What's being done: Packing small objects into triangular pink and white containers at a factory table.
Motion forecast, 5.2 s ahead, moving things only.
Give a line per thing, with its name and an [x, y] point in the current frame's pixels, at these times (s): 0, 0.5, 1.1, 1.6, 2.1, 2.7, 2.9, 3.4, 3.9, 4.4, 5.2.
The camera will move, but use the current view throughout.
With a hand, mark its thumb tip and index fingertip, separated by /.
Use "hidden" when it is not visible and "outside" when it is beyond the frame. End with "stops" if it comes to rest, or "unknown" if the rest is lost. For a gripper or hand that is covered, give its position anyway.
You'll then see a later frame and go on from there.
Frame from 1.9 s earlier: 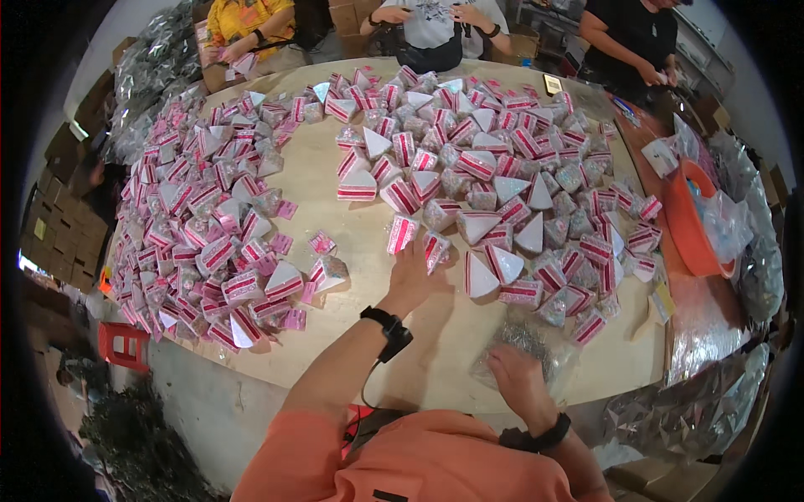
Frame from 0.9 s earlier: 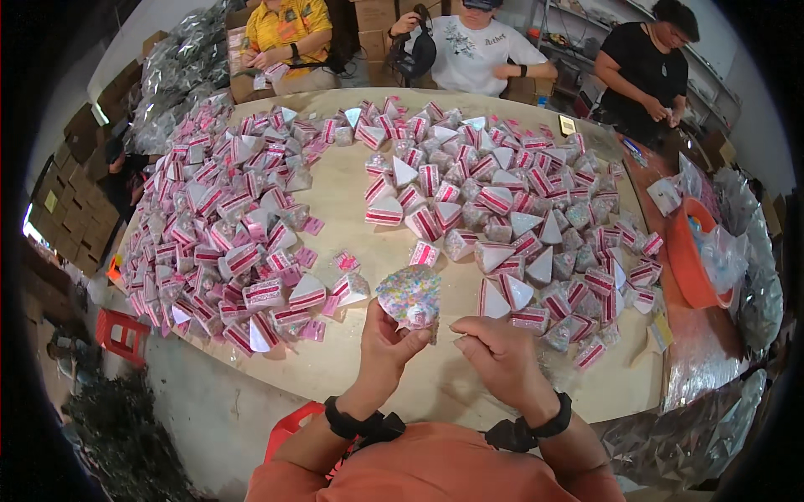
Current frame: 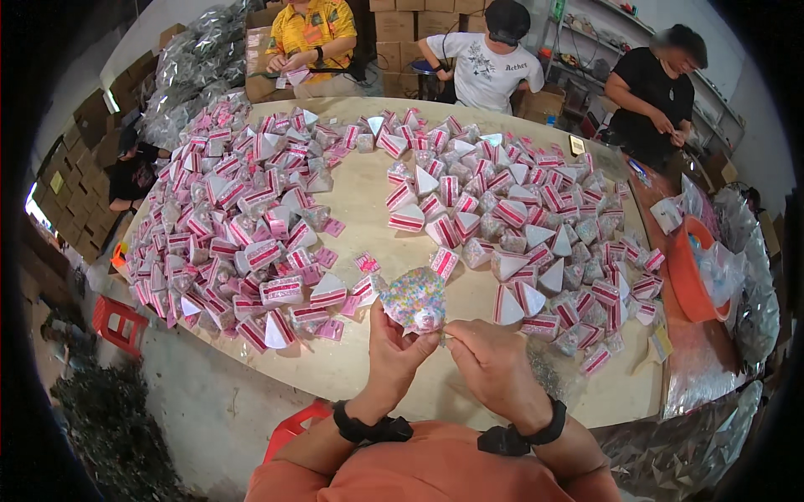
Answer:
wrapped toy cake slice with sprinkles: [413, 300] [406, 302] [399, 309] [401, 310] [404, 310] [409, 313] [415, 315] [358, 331] [333, 353] [359, 379] [300, 365]
pink paper hang tag: hidden hidden hidden [468, 398] [468, 391] [464, 388] [469, 386] [428, 399] [393, 408] [415, 418] [357, 417]
left hand: [441, 334]/[402, 288] [433, 336]/[383, 294] [415, 334]/[382, 303] [413, 333]/[382, 304] [419, 336]/[384, 304] [420, 336]/[385, 301] [425, 338]/[396, 299] [372, 351]/[337, 319] [349, 372]/[316, 349] [373, 397]/[344, 383] [310, 384]/[285, 361]
right hand: [452, 345]/[448, 331] [450, 347]/[449, 332] [442, 345]/[439, 328] [445, 335]/[437, 330] [449, 332]/[440, 329] [448, 328]/[443, 330] [451, 332]/[445, 340] [393, 345]/[394, 346] [363, 367]/[365, 365] [387, 390]/[386, 383] [338, 394]/[341, 394]

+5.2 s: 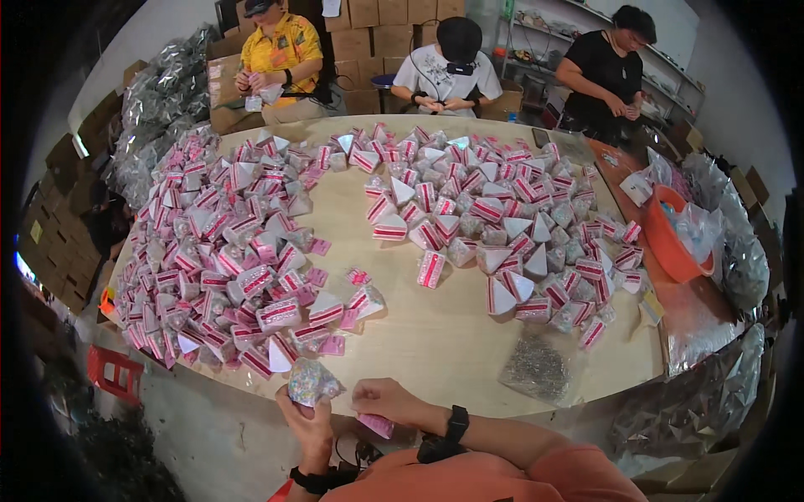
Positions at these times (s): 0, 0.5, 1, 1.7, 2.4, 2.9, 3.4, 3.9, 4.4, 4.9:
wrapped toy cake slice with sprinkles: [310, 383] [237, 412] [202, 441] [174, 395] [200, 376] [150, 381] [115, 335] [141, 287] stops
pink paper hang tag: [376, 424] [310, 429] [258, 435] [206, 378] [201, 358] [167, 366] [123, 313] [137, 297] [154, 281] [154, 281]
left hand: [324, 399]/[295, 382] [247, 426]/[228, 414] [210, 451]/[197, 443] [179, 405]/[167, 400] [189, 382]/[189, 379] [157, 408]/[158, 405] [150, 403]/[152, 402] [145, 375]/[141, 370] [131, 352]/[136, 352] [129, 335]/[136, 336]
right hand: [353, 405]/[355, 404] [296, 432]/[290, 424] [238, 439]/[240, 437] [186, 372]/[190, 373] [175, 352]/[179, 353] [143, 361]/[146, 361] [104, 309]/[105, 310] [123, 275]/[126, 273] [156, 381]/[160, 382] [141, 359]/[145, 352]

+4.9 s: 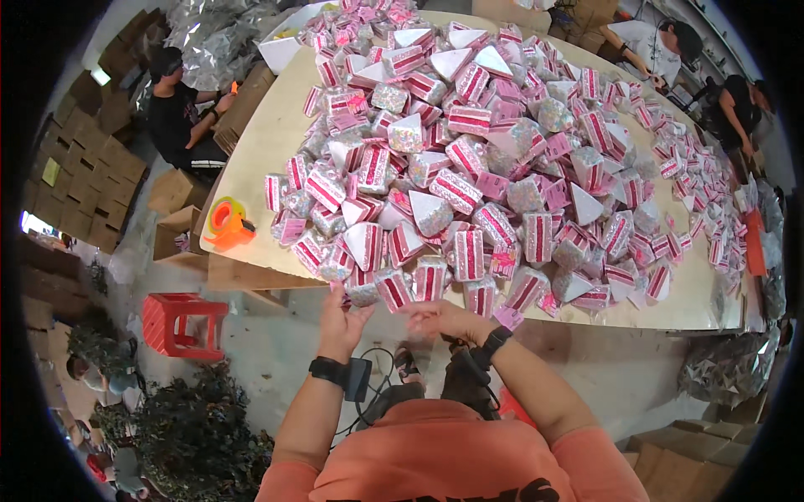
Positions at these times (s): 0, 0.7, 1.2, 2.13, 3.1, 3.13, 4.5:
wrapped pink-striped toy cake slice: [393, 290] [391, 259] [393, 270] stops
left hand: [338, 284]/[348, 282] [361, 255]/[369, 258] [363, 264]/[368, 267] [348, 276]/[356, 275] [344, 281]/[335, 267] [346, 282]/[336, 268] [350, 292]/[342, 280]
right hand: [416, 330]/[402, 311] [407, 276]/[402, 265] [447, 331]/[436, 316] [487, 290]/[480, 286] [503, 304]/[500, 296] [507, 308]/[504, 300] [542, 317]/[539, 325]

